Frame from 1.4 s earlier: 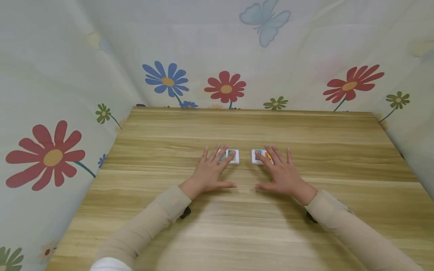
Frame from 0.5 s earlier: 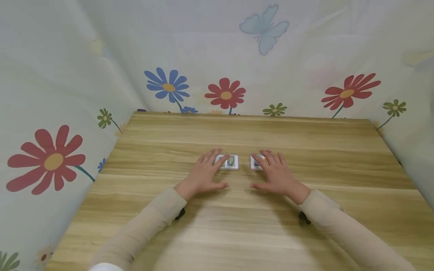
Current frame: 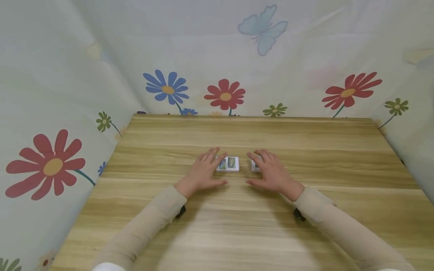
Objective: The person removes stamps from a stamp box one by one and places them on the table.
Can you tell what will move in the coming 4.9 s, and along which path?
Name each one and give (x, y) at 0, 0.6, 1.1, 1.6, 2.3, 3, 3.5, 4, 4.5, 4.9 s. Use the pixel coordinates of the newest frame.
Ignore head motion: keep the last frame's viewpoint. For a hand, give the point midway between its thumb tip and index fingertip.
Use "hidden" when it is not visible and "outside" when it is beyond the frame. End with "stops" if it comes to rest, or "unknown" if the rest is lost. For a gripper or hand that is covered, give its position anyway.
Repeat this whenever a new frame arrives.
right hand: (242, 166) (236, 161) (233, 160) (230, 161) stops

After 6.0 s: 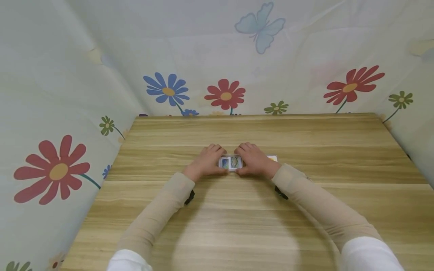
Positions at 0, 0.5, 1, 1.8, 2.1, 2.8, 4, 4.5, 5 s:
clear plastic box lid: (230, 162) (227, 162) (216, 163) (204, 163) (203, 164) (202, 165) (207, 163) stops
left hand: (223, 162) (219, 162) (209, 162) (196, 163) (196, 164) (195, 164) (203, 165) (210, 163) (217, 163)
right hand: (231, 161) (227, 161) (217, 162) (204, 163) (203, 163) (203, 164) (209, 163) (215, 162) (225, 160)

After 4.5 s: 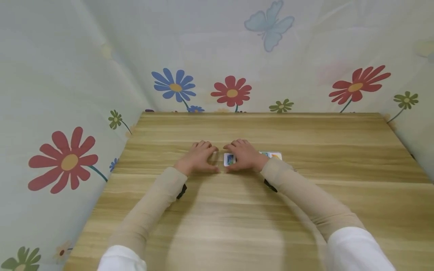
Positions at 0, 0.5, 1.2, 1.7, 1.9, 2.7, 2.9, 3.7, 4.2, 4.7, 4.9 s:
left hand: (215, 159) (222, 159) (228, 160) stops
right hand: (220, 158) (231, 157) (236, 157) (234, 158) (234, 158) (235, 159) stops

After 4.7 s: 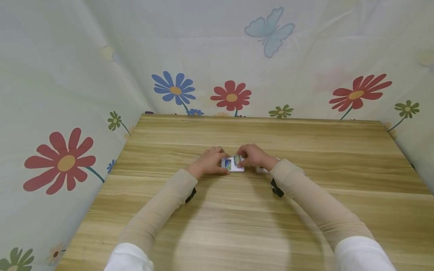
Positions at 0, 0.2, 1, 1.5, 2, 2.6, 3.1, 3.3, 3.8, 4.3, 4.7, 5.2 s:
stamp with green oval picture: (237, 160) (238, 160) (239, 161) (239, 159) (238, 157) (238, 152) (240, 155) (240, 158) (238, 169) (238, 178) (237, 181) (236, 182)
right hand: (233, 160) (234, 160) (236, 157) (238, 154) (239, 153) (240, 151) (243, 154) (243, 158) (241, 169) (240, 180) stops

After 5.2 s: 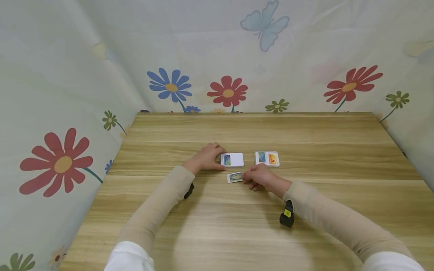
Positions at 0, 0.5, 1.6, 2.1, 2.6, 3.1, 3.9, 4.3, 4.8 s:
right hand: (239, 178) (241, 177) (234, 161) (226, 157) stops

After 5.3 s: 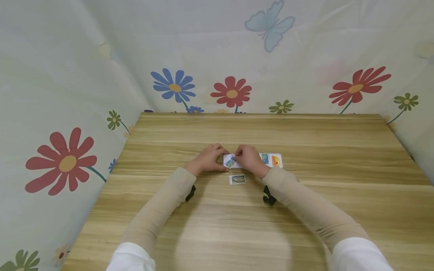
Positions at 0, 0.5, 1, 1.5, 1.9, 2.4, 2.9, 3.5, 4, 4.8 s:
stamp with blue-green landscape: (231, 161) (233, 161) (239, 162) (243, 161) (251, 165) (261, 174) (262, 177) stops
right hand: (231, 156) (235, 157) (239, 156) (246, 160) (254, 165) (263, 174) (262, 177) (263, 178) (264, 177) (260, 166)

